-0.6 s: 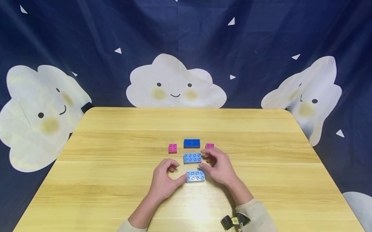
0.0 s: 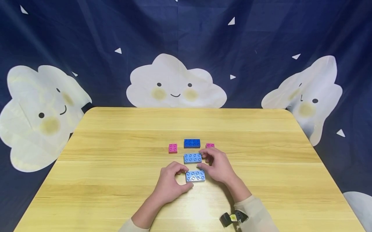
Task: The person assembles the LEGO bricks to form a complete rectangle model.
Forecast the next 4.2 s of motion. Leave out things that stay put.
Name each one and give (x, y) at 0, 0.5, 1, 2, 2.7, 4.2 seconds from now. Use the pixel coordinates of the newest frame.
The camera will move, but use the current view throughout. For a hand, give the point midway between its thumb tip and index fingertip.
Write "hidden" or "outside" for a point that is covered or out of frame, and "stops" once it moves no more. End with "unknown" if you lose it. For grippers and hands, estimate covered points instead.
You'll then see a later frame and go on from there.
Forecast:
light blue 2x4 LEGO brick: (195, 176) (195, 176) (194, 175) (186, 170) (183, 165) (184, 160)
light blue 2x4 LEGO brick: (192, 159) (192, 158) (193, 158) (200, 158) stops
left hand: (190, 179) (190, 179) (189, 177) (181, 172) (178, 166) (178, 162)
right hand: (198, 160) (197, 160) (198, 160) (205, 160) (206, 160) (206, 163)

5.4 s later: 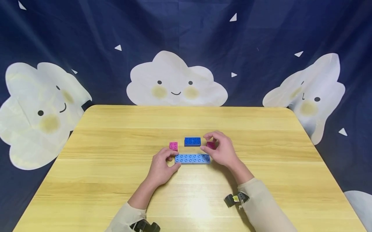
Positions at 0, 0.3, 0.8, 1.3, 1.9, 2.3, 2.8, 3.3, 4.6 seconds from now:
dark blue 2x4 LEGO brick: (192, 141) (192, 141) (192, 141) (193, 141) (193, 141) (194, 142) (194, 147) (194, 153) (193, 156)
right hand: (202, 144) (200, 140) (196, 141) (196, 143) (197, 143) (197, 144) (198, 149) (198, 155) (197, 159)

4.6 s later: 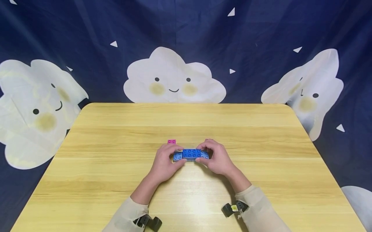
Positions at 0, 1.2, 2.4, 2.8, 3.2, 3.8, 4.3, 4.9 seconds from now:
right hand: (195, 156) (195, 156) (194, 157) (195, 157) (194, 157) (195, 157) (201, 149) (209, 144)

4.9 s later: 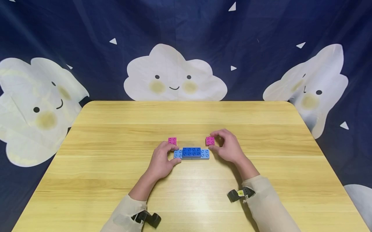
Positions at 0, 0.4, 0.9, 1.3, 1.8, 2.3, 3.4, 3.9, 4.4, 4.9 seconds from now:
pink 2x2 LEGO brick: (210, 140) (209, 141) (208, 144) (207, 149) (206, 151) stops
left hand: (179, 155) (179, 156) (179, 155) (179, 155) (179, 156) (179, 155) (179, 156) (179, 156) (178, 155) (169, 145)
right hand: (210, 142) (209, 143) (208, 146) (206, 151) (205, 154) stops

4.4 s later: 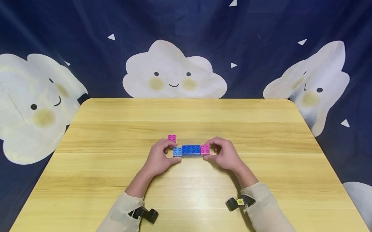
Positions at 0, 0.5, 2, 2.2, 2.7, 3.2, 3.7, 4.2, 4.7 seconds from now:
pink 2x2 LEGO brick: (172, 138) (172, 138) (172, 141) (173, 142) (176, 149) stops
left hand: (178, 153) (169, 143) (171, 142) (172, 143) (176, 150) (178, 152) stops

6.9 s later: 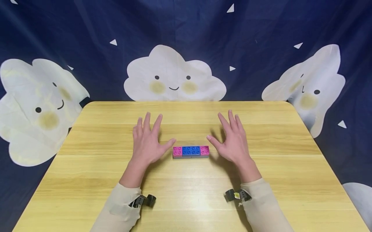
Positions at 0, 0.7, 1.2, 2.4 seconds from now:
left hand: (167, 127) (163, 124) (164, 125) (176, 149)
right hand: (213, 126) (217, 121) (217, 123) (204, 149)

